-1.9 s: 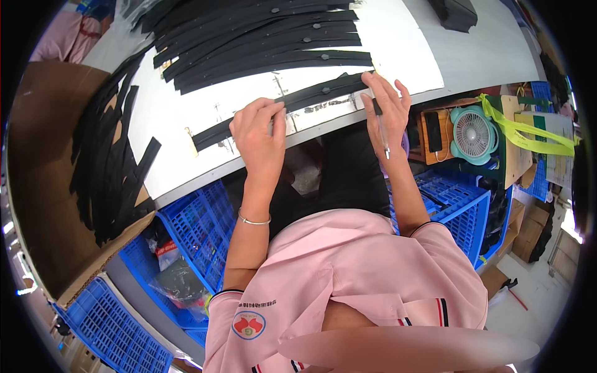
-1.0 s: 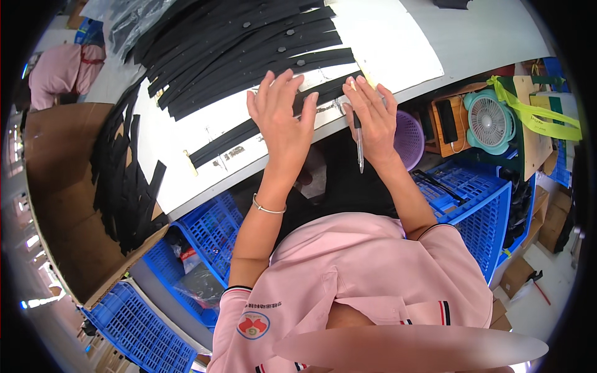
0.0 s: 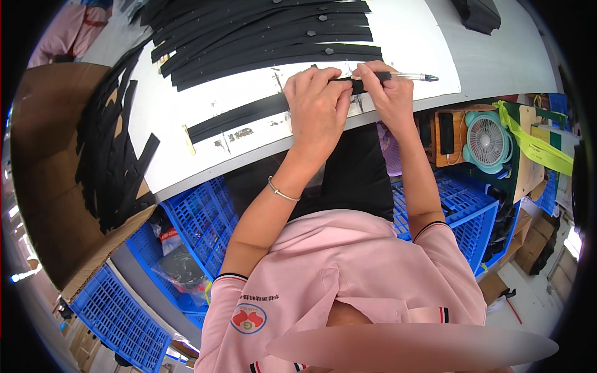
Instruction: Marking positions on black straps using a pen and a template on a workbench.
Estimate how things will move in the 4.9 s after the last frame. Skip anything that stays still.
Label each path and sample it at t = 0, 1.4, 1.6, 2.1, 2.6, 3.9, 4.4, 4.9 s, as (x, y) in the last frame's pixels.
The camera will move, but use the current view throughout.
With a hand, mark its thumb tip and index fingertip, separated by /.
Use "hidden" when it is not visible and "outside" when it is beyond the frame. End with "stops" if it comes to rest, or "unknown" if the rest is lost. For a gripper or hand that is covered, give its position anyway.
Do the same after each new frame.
clear pen with black grip: (396, 76) (399, 75) (396, 75) (417, 84) (417, 81) (414, 78) (410, 77) (407, 69)
black zipper strap: (278, 104) (280, 103) (278, 102) (269, 55) (243, 11) (238, 7) stops
stack of black zipper straps: (263, 33) (263, 33) (263, 33) (253, 14) outside outside stops
left hand: (348, 93)/(346, 86) (348, 93)/(346, 86) (347, 91)/(345, 86) (330, 44)/(314, 3) outside (110, 90)/(105, 80) (98, 108)/(99, 99) (98, 127)/(100, 120)
right hand: (358, 69)/(357, 72) (363, 74)/(360, 86) (357, 74)/(358, 81) (381, 71)/(374, 85) (385, 71)/(375, 81) (382, 67)/(373, 77) (376, 66)/(368, 77) (372, 60)/(363, 72)

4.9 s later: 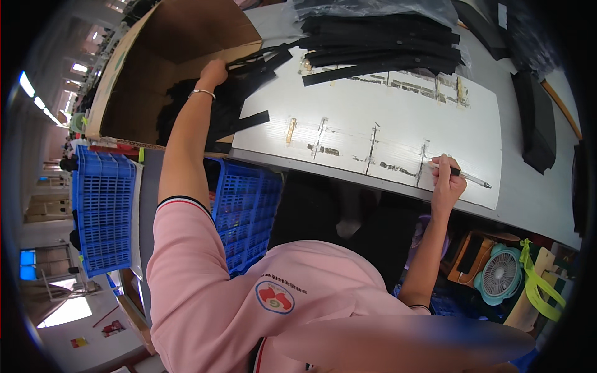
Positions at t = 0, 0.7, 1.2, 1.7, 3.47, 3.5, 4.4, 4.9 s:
clear pen with black grip: (464, 174) (466, 172) (298, 84) (278, 89) (336, 133) (336, 135) (402, 196) (438, 213)
black zipper strap: hidden hidden hidden hidden (261, 112) (260, 111) (351, 138) (372, 146)
loose heap of black zipper straps: (219, 93) (217, 105) (208, 109) (203, 107) (226, 114) (228, 114) (233, 111) (233, 111)
left hand: (224, 71)/(228, 68) (223, 111)/(202, 93) (229, 120)/(201, 123) (248, 121)/(221, 117) (263, 128)/(237, 116) (267, 130)/(242, 117) (352, 168)/(347, 139) (353, 171)/(339, 135)
right hand: (443, 156)/(433, 162) (449, 153)/(442, 153) (286, 86)/(279, 71) (253, 90)/(253, 77) (323, 120)/(319, 109) (323, 120)/(316, 112) (402, 173)/(407, 160) (441, 187)/(446, 177)

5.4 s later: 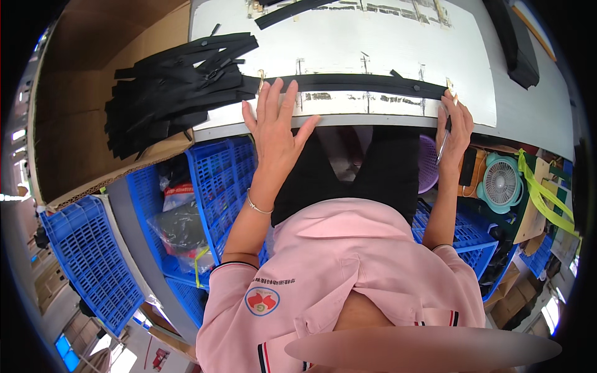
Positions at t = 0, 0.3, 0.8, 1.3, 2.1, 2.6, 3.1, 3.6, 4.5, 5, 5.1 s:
clear pen with black grip: (445, 136) (440, 116) (348, 66) (344, 67) (412, 72) (402, 72) (384, 77) (384, 81) (440, 372) (457, 176) (429, 163)
black zipper strap: (354, 82) (353, 82) (352, 83) (352, 83) (359, 83) (361, 84) (363, 82) (353, 77) (350, 68) (356, 79) (359, 81)
right hand: (442, 109)/(444, 98) (421, 86)/(418, 72) (312, 71)/(313, 74) (311, 75)/(311, 83) (379, 66)/(373, 73) (373, 68)/(370, 78) (362, 75)/(362, 81) (371, 76)/(366, 79) (459, 369)/(464, 366) (457, 156)/(464, 152) (427, 131)/(433, 126)

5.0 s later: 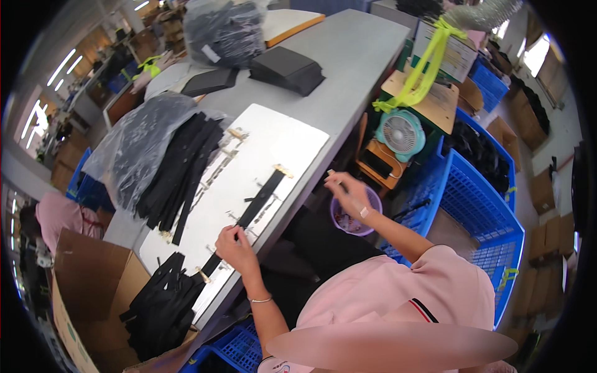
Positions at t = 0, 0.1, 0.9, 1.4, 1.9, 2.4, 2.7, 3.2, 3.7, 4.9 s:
clear pen with black grip: (345, 191) (317, 213) hidden hidden (379, 171) (322, 189) (300, 197) (303, 201) (305, 185) (285, 167)
left hand: (240, 230)/(237, 230) (240, 230)/(237, 230) (245, 224)/(242, 222) (239, 229)/(236, 229) (241, 230)/(238, 230) (240, 226)/(237, 225) (242, 229)/(239, 228) (248, 220)/(243, 217) (269, 198)/(265, 195) (271, 198)/(266, 194)
right hand: (330, 185)/(329, 177) (296, 202)/(291, 198) (536, 201)/(537, 199) (428, 161)/(427, 157) (368, 154)/(365, 149) (305, 174)/(301, 168) (286, 187)/(278, 178) (287, 187)/(283, 178) (284, 175)/(276, 168) (270, 186)/(276, 189)

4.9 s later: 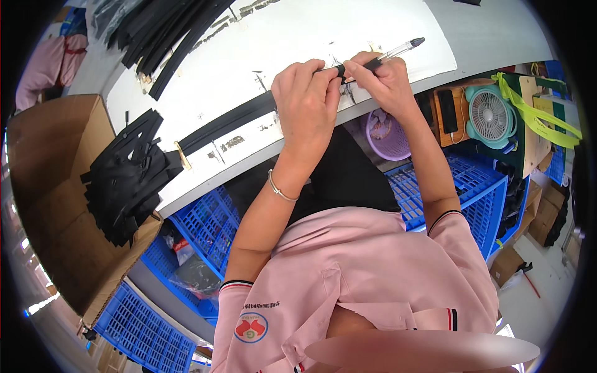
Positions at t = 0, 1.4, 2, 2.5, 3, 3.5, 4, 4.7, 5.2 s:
clear pen with black grip: (384, 58) (411, 40) (402, 86) (390, 127) (392, 115) (293, 83) (245, 95) (247, 104) (317, 58)
black zipper strap: (271, 102) (251, 55) stops
black zipper strap: hidden (131, 183) (232, 118) (273, 97) (270, 102) (257, 109) (255, 112) (258, 111) (261, 109)
left hand: (335, 83)/(332, 75) (153, 165)/(148, 158) (309, 83)/(308, 73) (280, 124)/(269, 101) (243, 155)/(211, 139) stops
right hand: (347, 68)/(350, 74) (387, 34)/(378, 41) (368, 55)/(366, 42) (373, 87)/(371, 69) (376, 80)/(372, 65) (254, 93)/(244, 89) (215, 121)/(222, 118) (223, 133)/(227, 131) (281, 75)/(279, 82)

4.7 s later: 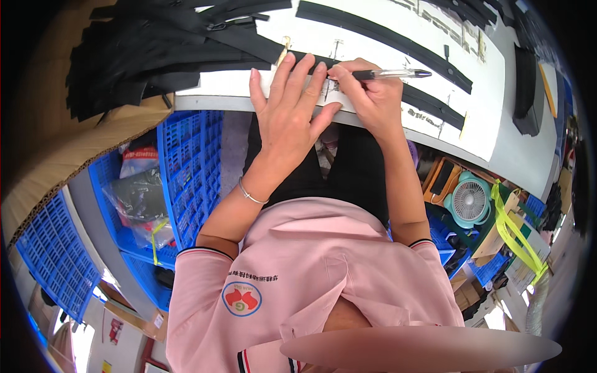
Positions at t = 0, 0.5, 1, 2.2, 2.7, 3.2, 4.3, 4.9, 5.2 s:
clear pen with black grip: (382, 74) (448, 95) (439, 91) (475, 119) (467, 114) (466, 116) (486, 132) (478, 144) (415, 146)
black zipper strap: (382, 86) (376, 84) (378, 84) (375, 84) (372, 85) (370, 82) (400, 37) stops
black zipper strap: hidden hidden hidden hidden hidden hidden hidden (312, 53) (360, 70)
left hand: (332, 106)/(321, 70) (327, 106)/(316, 72) (376, 106)/(377, 81) (386, 93)/(391, 87) (429, 110)/(431, 104) (427, 110)/(430, 104) (266, 63)/(288, 37) (382, 70)/(382, 63) (417, 89)/(422, 85)
right hand: (335, 73)/(335, 74) (416, 80)/(407, 81) (406, 77)/(401, 78) (456, 103)/(447, 103) (447, 100)/(439, 100) (446, 107)/(439, 110) (469, 112)/(460, 109) (473, 114)/(472, 101) (420, 117)/(433, 106)

